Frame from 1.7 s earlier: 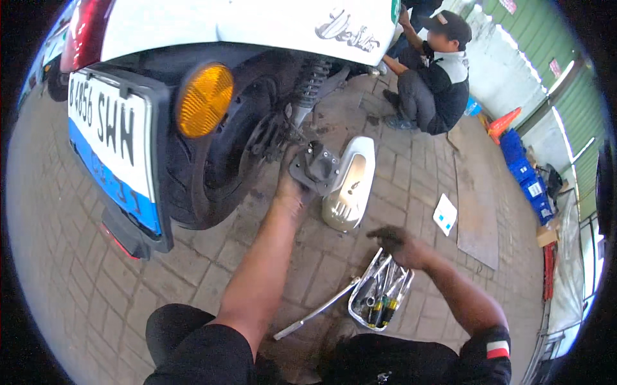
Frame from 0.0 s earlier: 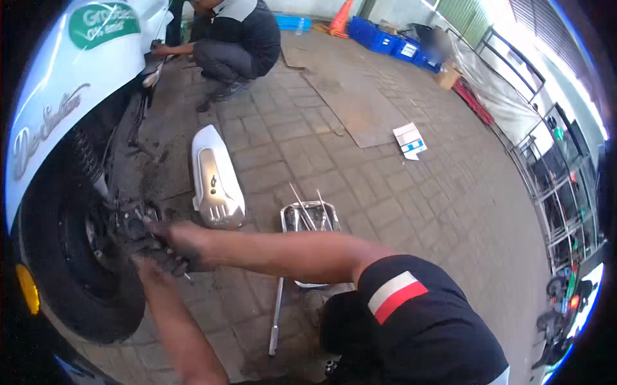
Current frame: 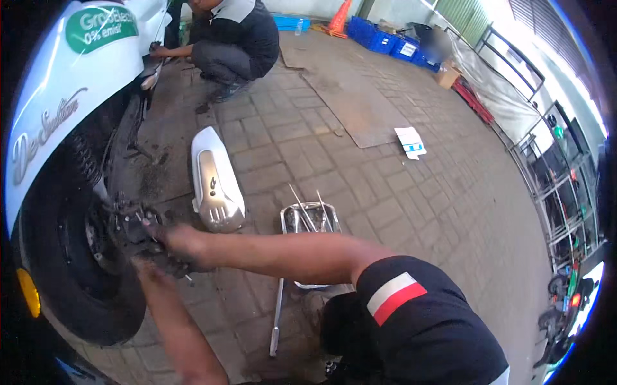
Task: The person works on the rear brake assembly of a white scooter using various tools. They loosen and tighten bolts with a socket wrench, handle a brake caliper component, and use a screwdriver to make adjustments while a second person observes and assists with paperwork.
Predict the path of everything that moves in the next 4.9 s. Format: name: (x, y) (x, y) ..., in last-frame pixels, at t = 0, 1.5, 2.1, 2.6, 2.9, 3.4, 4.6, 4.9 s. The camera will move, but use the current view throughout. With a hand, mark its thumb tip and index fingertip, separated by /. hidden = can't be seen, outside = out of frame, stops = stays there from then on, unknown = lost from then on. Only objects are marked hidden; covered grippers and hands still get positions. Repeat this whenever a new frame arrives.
silver L-shaped wrench: hidden hidden hidden (168, 251) (172, 248) (178, 243) (157, 215) (186, 208)
left hand: (116, 218)/(128, 207) (122, 214)/(131, 211) (128, 219)/(135, 218) (126, 216)/(133, 213) (126, 214)/(134, 212) (124, 215)/(132, 213) (125, 212)/(135, 209) (126, 209)/(136, 206)
right hand: (145, 226)/(150, 248) (175, 179)/(171, 174) (175, 243)/(162, 231) (192, 263)/(176, 245) (188, 251)/(175, 239) (216, 270)/(199, 261) (161, 212)/(159, 203) (161, 217)/(158, 207)

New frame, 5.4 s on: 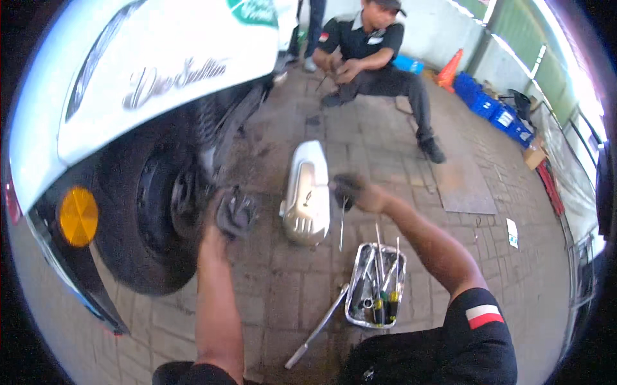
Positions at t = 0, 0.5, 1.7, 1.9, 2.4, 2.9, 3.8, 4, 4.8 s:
dark metal brake caliper: (237, 213) (222, 220) (208, 215) (205, 212) (208, 217) (222, 220) (218, 222) (220, 221) (244, 206)
silver L-shaped wrench: (342, 219) (334, 191) (325, 219) (329, 220) (320, 217) (311, 214) hidden hidden (264, 192)
left hand: (224, 187)/(233, 185) (218, 193)/(230, 191) (209, 182)/(216, 179) (203, 180)/(211, 176) (208, 186)/(214, 183) (209, 200)/(221, 203) (208, 197)/(217, 193) (206, 197)/(219, 191) (224, 187)/(232, 182)
right hand: (335, 186)/(336, 190) (340, 188)/(339, 193) (316, 188)/(315, 194) (317, 193)/(316, 194) (335, 200)/(328, 201) (313, 208)/(313, 208) (303, 205)/(305, 203) (303, 207)/(310, 203) (271, 193)/(268, 189)

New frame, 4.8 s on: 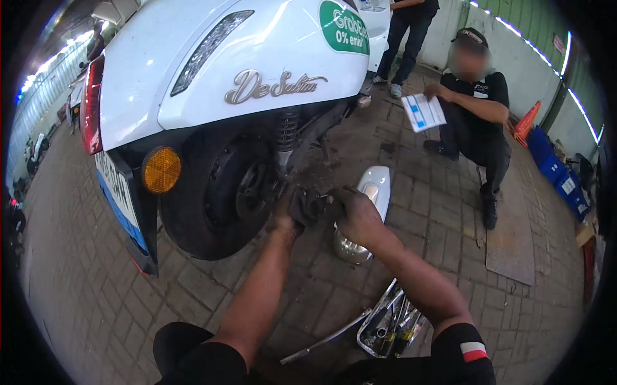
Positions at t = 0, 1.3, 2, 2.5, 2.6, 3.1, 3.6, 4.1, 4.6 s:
dark metal brake caliper: (307, 206) (309, 208) (289, 212) (304, 212) (300, 214) (304, 214) (302, 217) (297, 221) (307, 218)
silver L-shaped wrench: (329, 199) (327, 220) (307, 204) (344, 197) (330, 195) (337, 189) (326, 217) (315, 242) (340, 217)
left hand: (294, 184)/(302, 182) (294, 187)/(308, 189) (289, 187)/(299, 187) (296, 185)/(301, 188) (296, 185)/(302, 188) (302, 186)/(309, 188) (295, 193)/(302, 195) (294, 191)/(302, 194) (300, 190)/(308, 193)
right hand: (334, 201)/(333, 198) (317, 222)/(319, 224) (327, 219)/(319, 205) (357, 169)/(353, 171) (342, 151)/(339, 154) (348, 194)/(346, 187) (330, 247)/(324, 229) (333, 281)/(320, 260) (357, 240)/(355, 222)

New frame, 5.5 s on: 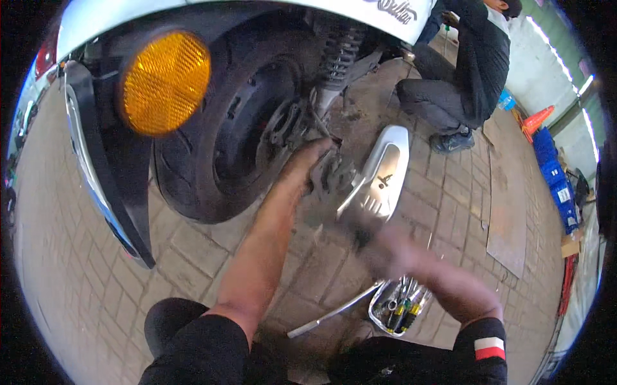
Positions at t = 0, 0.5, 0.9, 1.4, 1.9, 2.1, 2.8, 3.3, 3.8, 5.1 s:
dark metal brake caliper: (333, 173) (335, 170) (333, 172) (331, 170) (336, 171) (334, 170) (341, 166) (343, 170) (340, 170) (322, 167)
silver L-shaped wrench: (351, 196) (373, 173) (381, 138) (368, 185) (381, 132) (372, 196) (369, 187) (379, 214) (476, 223) (388, 217)
left hand: (332, 138)/(338, 145) (338, 137)/(344, 141) (336, 139)/(342, 144) (334, 138)/(338, 140) (334, 138)/(340, 141) (336, 139)/(344, 141) (336, 133)/(349, 141) (336, 135)/(344, 139) (333, 137)/(338, 139) (318, 134)/(328, 136)
right hand: (375, 225)/(366, 200) (391, 199)/(391, 173) (390, 193)/(386, 172) (385, 200)/(378, 184) (386, 178)/(379, 170) (390, 195)/(386, 180) (373, 178)/(371, 167) (383, 179)/(378, 173) (487, 163)/(479, 171) (393, 215)/(398, 213)

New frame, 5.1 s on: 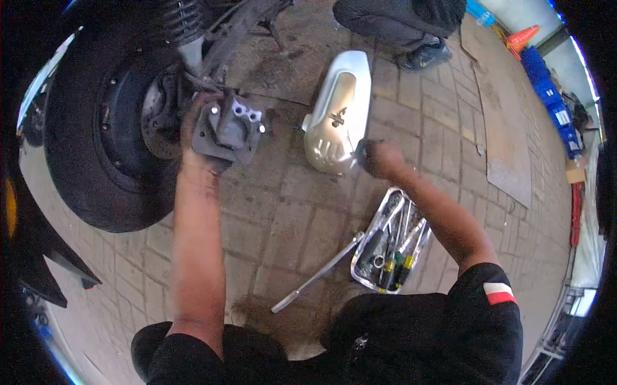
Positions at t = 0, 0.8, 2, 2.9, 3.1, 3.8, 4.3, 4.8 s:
dark metal brake caliper: (229, 129) (246, 116) (266, 84) (238, 101) (226, 89) (243, 37) (269, 4) (263, 3)
long screwdriver with yellow and black handle: (390, 261) (390, 261) (390, 261) (390, 261) (392, 259) (444, 316) (249, 312) (220, 286)
left hand: (211, 93)/(226, 91) (205, 80)/(246, 71) (215, 53)/(255, 45) (187, 48)/(233, 42) (192, 51)/(235, 35) (188, 33)/(231, 9) (207, 9)/outside (206, 9)/outside
right hand: (359, 155)/(366, 151) (314, 210)/(317, 193) (278, 130)/(303, 89) (402, 244)/(410, 239) (388, 270)/(403, 263) (453, 327)/(463, 311) (378, 306)/(381, 274) (370, 278)/(372, 262)

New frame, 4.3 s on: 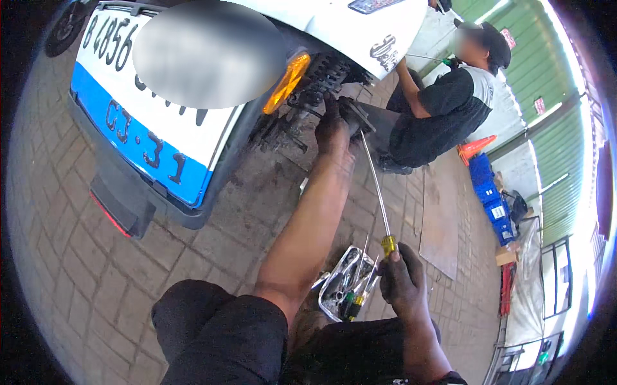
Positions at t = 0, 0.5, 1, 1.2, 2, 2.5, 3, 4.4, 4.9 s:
dark metal brake caliper: (355, 116) (355, 116) (349, 126) (334, 151) (296, 165) (325, 153) (323, 156) (333, 157) (317, 145)
long screwdriver with yellow and black handle: (386, 226) (383, 215) (368, 225) (399, 257) (357, 281) (309, 270) stops
left hand: (325, 95)/(347, 101) (326, 96)/(348, 101) (322, 112)/(344, 115) (310, 131)/(328, 130) (295, 143)/(312, 149) (314, 132)/(329, 133) (313, 136)/(327, 137) (319, 128)/(339, 134) (304, 128)/(321, 130)
right hand: (396, 252)/(387, 251) (394, 239)/(385, 243) (366, 249)/(365, 243) (401, 285)/(411, 269) (357, 292)/(358, 280) (322, 276)/(322, 264) (340, 172)/(341, 158) (346, 178)/(343, 173) (358, 263)/(357, 260)

